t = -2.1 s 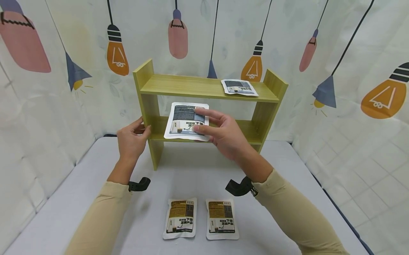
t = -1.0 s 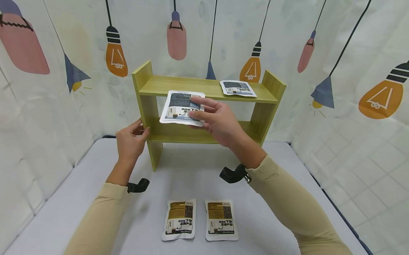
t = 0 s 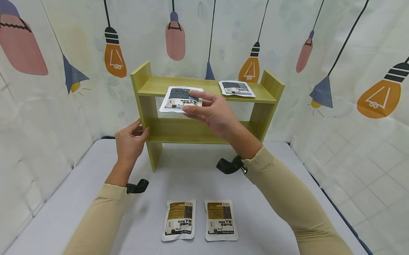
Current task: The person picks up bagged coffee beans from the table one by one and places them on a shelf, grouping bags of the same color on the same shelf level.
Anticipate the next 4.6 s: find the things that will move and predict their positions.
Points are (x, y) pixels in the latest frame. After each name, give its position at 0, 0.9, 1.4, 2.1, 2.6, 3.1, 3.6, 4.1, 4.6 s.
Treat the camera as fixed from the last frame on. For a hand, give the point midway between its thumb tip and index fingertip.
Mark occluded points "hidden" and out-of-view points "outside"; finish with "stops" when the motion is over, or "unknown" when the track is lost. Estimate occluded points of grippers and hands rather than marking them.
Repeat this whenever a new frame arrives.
blue-gray and white coffee bag: (182, 100) (181, 97) (181, 94) (180, 89) (181, 87) stops
right hand: (179, 99) (177, 99) (177, 95) (175, 93) stops

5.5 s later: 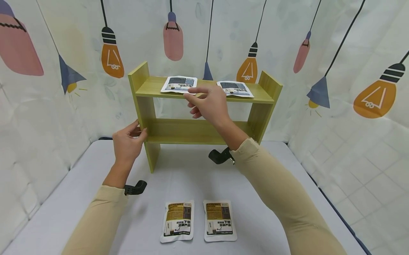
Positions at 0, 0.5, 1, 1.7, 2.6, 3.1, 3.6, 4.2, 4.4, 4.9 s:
right hand: (177, 93) (184, 103) (191, 116) (203, 135) (215, 160) (218, 172) (219, 185) (221, 200) (221, 205) (217, 213)

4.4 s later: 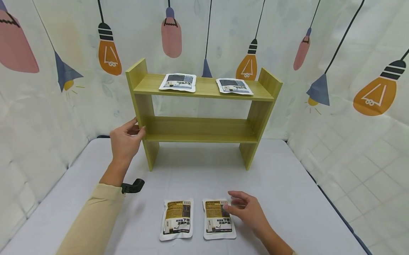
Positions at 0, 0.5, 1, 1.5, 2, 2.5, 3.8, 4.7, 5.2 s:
brown and white coffee bag: (219, 218) (219, 218) (219, 219) (219, 219) (218, 219) (218, 218) (217, 217) (217, 211) (218, 205)
right hand: (220, 203) (216, 211) (215, 213) (213, 215) (212, 215) (211, 216) (210, 217) (212, 210) (214, 203)

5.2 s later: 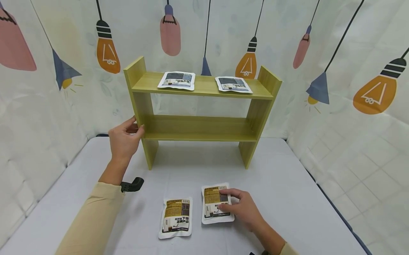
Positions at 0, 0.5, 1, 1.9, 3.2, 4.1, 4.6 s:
brown and white coffee bag: (217, 203) (219, 194) (219, 187) (222, 174) (228, 156) (230, 148) (230, 145)
right hand: (213, 202) (214, 194) (215, 186) (220, 172) (227, 154) (229, 146) (228, 145)

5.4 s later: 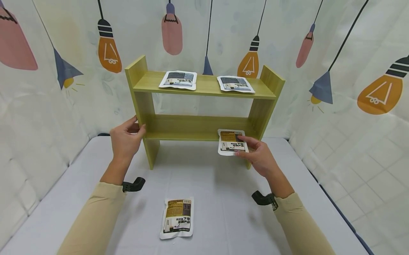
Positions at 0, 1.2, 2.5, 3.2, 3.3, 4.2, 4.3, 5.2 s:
brown and white coffee bag: (233, 142) (232, 137) (232, 132) (232, 129) stops
right hand: (231, 147) (231, 143) (231, 139) (231, 136) (231, 136) (231, 135) (231, 136) (229, 140)

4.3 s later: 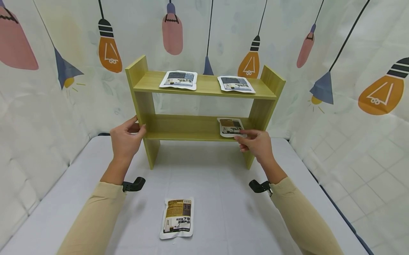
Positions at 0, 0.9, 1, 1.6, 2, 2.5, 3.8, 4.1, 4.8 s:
right hand: (231, 136) (229, 140) (228, 142) (220, 158) (212, 171) (198, 189) (173, 214) (172, 215) (168, 218)

